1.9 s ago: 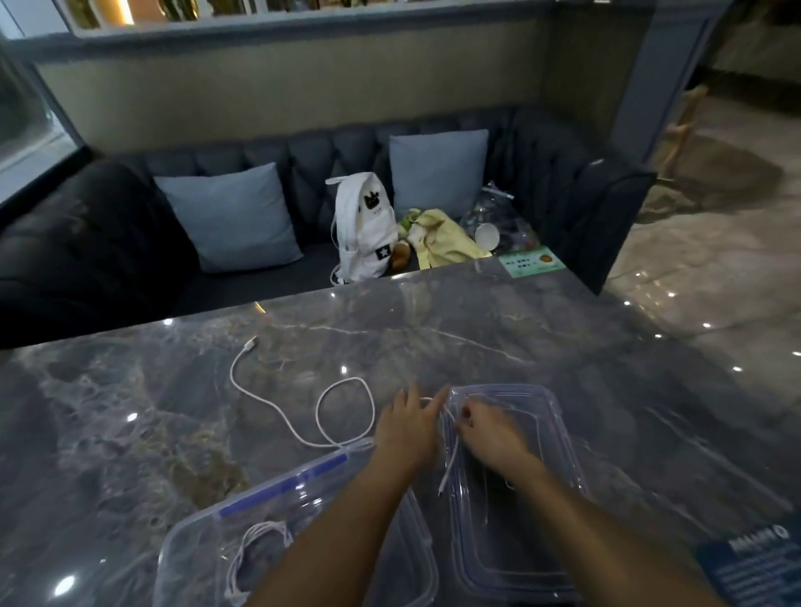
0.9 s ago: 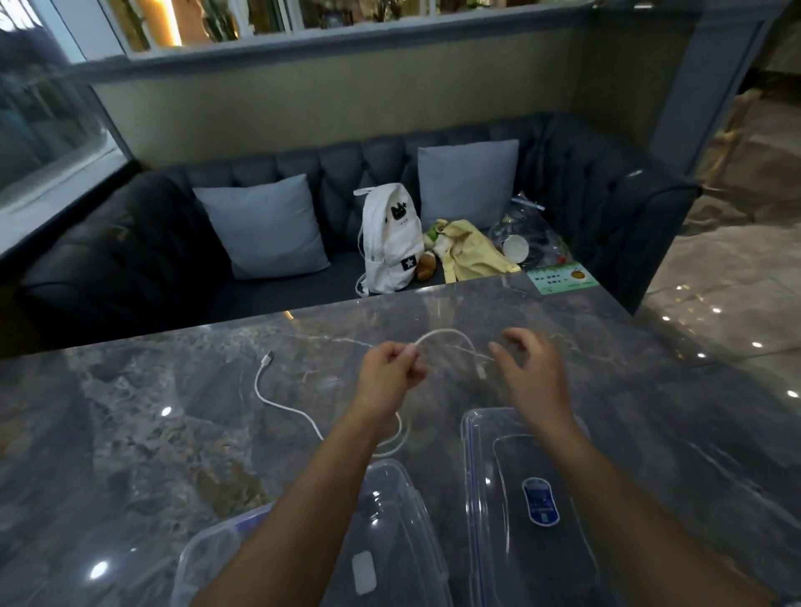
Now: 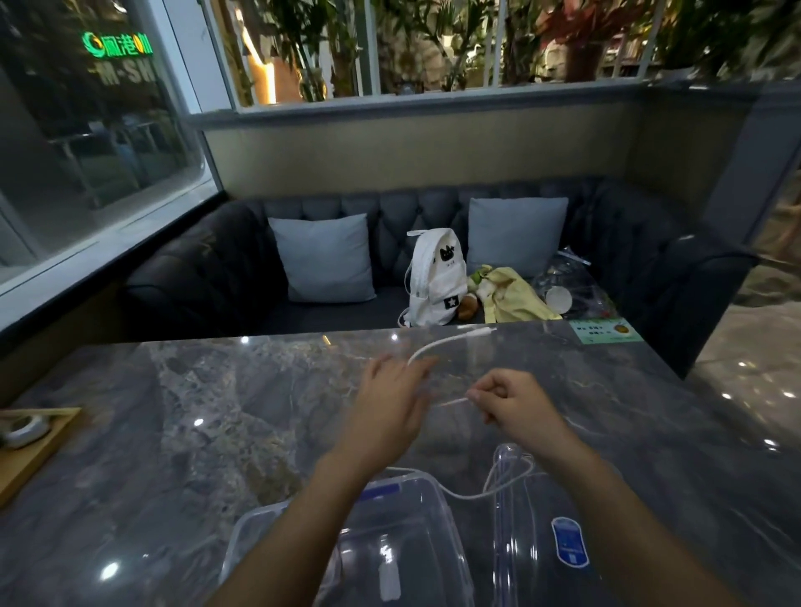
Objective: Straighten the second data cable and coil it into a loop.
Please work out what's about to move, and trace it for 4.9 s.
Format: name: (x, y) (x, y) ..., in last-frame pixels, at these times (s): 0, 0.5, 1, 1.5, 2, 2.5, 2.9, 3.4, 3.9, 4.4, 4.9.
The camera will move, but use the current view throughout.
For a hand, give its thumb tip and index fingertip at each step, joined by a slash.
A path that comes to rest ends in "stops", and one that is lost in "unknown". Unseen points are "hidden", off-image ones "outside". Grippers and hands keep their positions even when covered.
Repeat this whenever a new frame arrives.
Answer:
white data cable: (457, 400) (459, 357) (436, 357) (424, 357) (380, 358) (362, 382) (416, 350) (415, 402) (406, 324) (378, 380) (374, 395)
left hand: (432, 386)/(435, 360) (336, 337)/(331, 316) (394, 396)/(379, 358) (387, 343)/(392, 375) (234, 316)/(241, 330) (371, 325)/(372, 352) (331, 357)/(332, 379) (369, 335)/(375, 351) (265, 307)/(261, 328) (276, 323)/(287, 334) (348, 355)/(346, 391)
right hand: (463, 392)/(470, 400) (475, 380)/(478, 381) (439, 355)/(439, 356) (440, 381)/(446, 338) (494, 388)/(496, 410) (355, 350)/(346, 302) (465, 275)/(454, 288) (366, 361)/(355, 323) (434, 343)/(426, 336) (421, 383)/(394, 378) (347, 363)/(351, 339)

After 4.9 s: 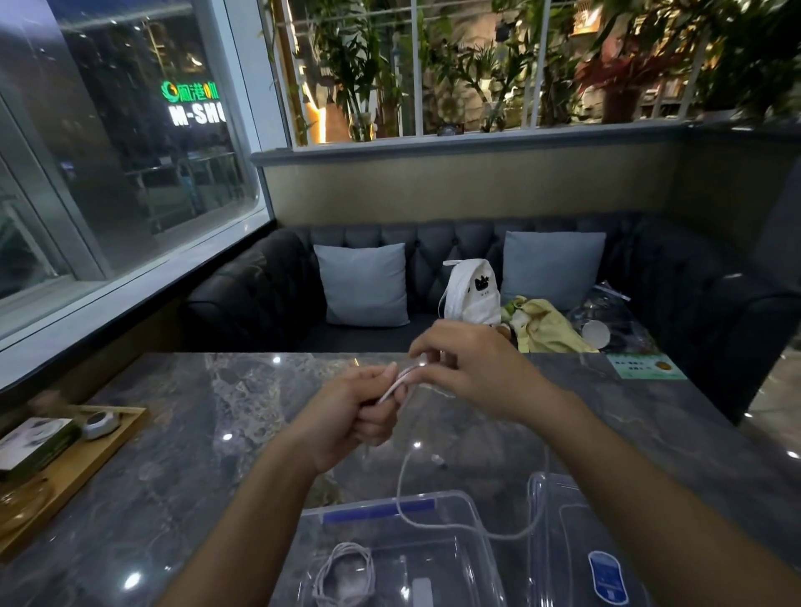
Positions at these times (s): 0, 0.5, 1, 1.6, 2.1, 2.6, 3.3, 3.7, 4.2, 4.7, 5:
white data cable: (419, 407) (427, 434) (404, 427) (342, 402) (354, 449) (369, 457) (378, 448) (357, 407) (345, 443) (379, 469) (397, 469)
left hand: (401, 366)/(400, 397) (386, 356)/(353, 395) (359, 364)/(317, 393) (285, 346)/(266, 385) (362, 380)/(390, 418) (377, 409)/(377, 443) (358, 394)/(346, 430) (321, 362)/(313, 390) (315, 374)/(319, 401) (388, 413)/(400, 455) (382, 411)/(377, 454)
right hand: (402, 372)/(404, 353) (406, 357)/(405, 381) (431, 384)/(429, 395) (457, 421)/(428, 419) (347, 449)/(349, 451) (369, 429)/(368, 416) (387, 391)/(381, 384) (438, 390)/(412, 370) (436, 462)/(429, 471) (391, 443)/(392, 440) (407, 415)/(397, 406)

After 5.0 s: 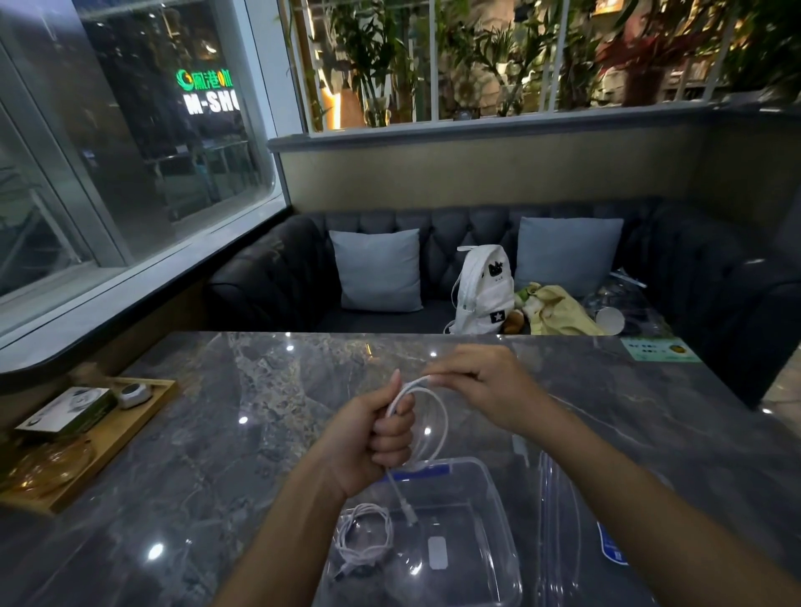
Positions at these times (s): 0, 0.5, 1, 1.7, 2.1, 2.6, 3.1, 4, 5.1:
white data cable: (418, 426) (422, 413) (444, 400) (466, 394) (436, 375) (448, 384) (477, 398) (449, 419) (455, 419)
left hand: (404, 373)/(401, 410) (405, 359)/(373, 395) (428, 344)/(410, 371) (463, 345)/(445, 374) (414, 336)/(403, 358) (427, 354)/(414, 373) (458, 355)/(440, 378) (444, 364)/(427, 402) (451, 406)/(429, 383)
right hand: (428, 378)/(418, 370) (438, 368)/(417, 379) (454, 353)/(442, 379) (471, 339)/(472, 373) (472, 397)/(489, 422) (452, 387)/(472, 401) (481, 401)/(464, 371) (455, 392)/(450, 408) (466, 387)/(473, 406)

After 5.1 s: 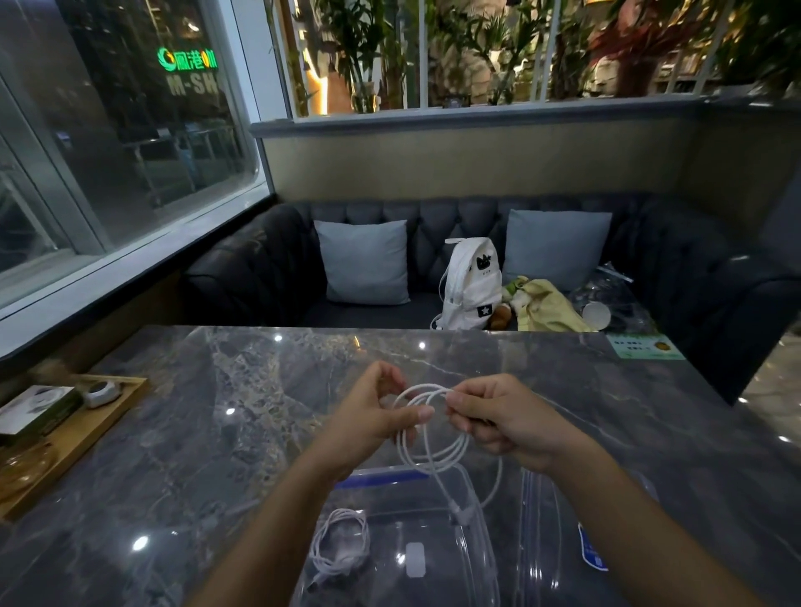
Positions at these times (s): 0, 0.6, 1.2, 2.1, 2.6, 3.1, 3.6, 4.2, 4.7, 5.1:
white data cable: (432, 428) (445, 416) (434, 409) (417, 386) (418, 403) (422, 435) (439, 422) (441, 425) (446, 396) (426, 406)
left hand: (427, 413)/(406, 389) (434, 413)/(432, 381) (420, 435)/(433, 435) (401, 388)/(407, 403) (399, 391)/(397, 387) (413, 408)/(418, 433) (423, 402)/(428, 432) (432, 401)/(433, 429) (451, 420)/(456, 453) (443, 426)/(462, 433)
right hand: (443, 394)/(450, 415) (449, 392)/(457, 411) (465, 385)/(460, 402) (431, 396)/(444, 375) (437, 402)/(432, 409) (432, 424)/(429, 397) (463, 371)/(460, 390) (453, 385)/(454, 399) (472, 357)/(468, 379) (442, 376)/(442, 400)

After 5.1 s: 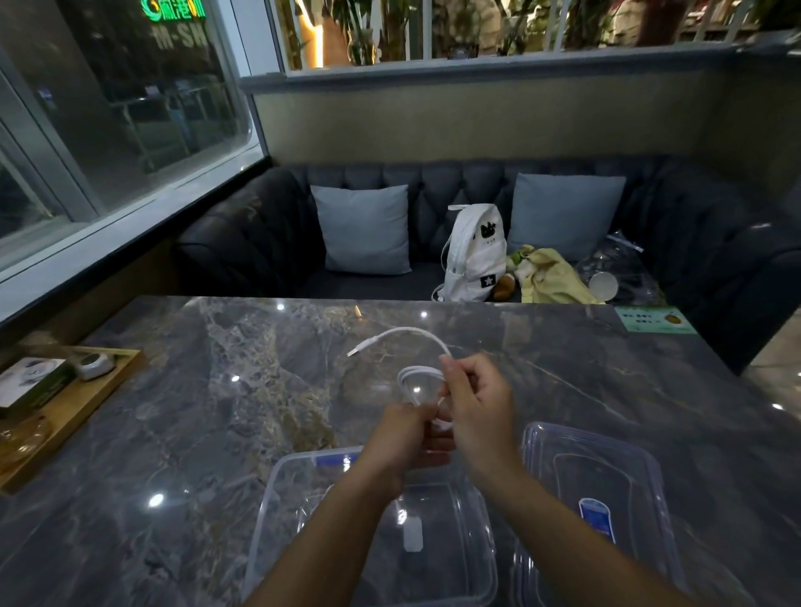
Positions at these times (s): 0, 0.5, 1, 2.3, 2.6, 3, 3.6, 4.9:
white data cable: (425, 386) (438, 390) (431, 391) (413, 416) (420, 422) (423, 411) (429, 435) (419, 451)
left hand: (443, 406)/(463, 413) (432, 398)/(450, 413) (429, 406)/(425, 389) (386, 390)/(407, 399) (404, 379)/(413, 391) (410, 374)/(414, 383) (419, 393)/(424, 405) (402, 407)/(403, 416)
right hand: (442, 355)/(442, 381) (460, 346)/(446, 362) (446, 363)/(435, 381) (415, 411)/(416, 411) (421, 419)/(435, 435) (421, 398)/(422, 406) (427, 421)/(425, 416) (422, 403)/(421, 432)

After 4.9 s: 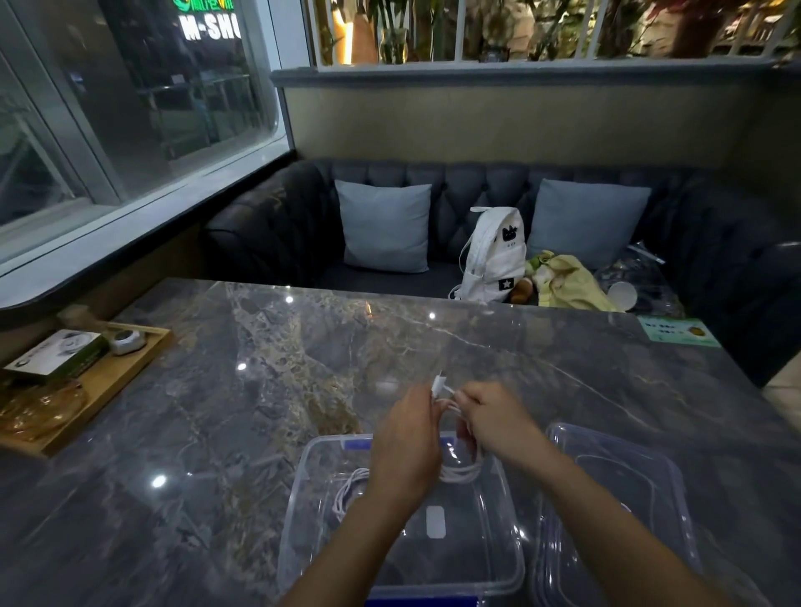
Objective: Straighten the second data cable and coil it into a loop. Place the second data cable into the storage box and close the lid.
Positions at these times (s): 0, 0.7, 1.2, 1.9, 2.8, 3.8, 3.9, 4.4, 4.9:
white data cable: (454, 438) (446, 444) (439, 468) (450, 476) (436, 465) (425, 473) (424, 478) (424, 500) (429, 502)
left hand: (440, 395)/(439, 404) (434, 396)/(435, 407) (437, 431)/(449, 428) (453, 424)/(461, 433) (427, 424)/(439, 439) (418, 479)/(423, 469) (419, 485)/(423, 478) (413, 490)/(407, 475) (416, 468)/(409, 466)
right hand: (457, 393)/(457, 420) (428, 434)/(426, 411) (430, 451)/(426, 445) (439, 443)/(458, 442) (472, 459)/(438, 426) (440, 471)/(454, 478) (438, 475)/(449, 477) (444, 494)/(448, 490) (433, 484)/(442, 476)

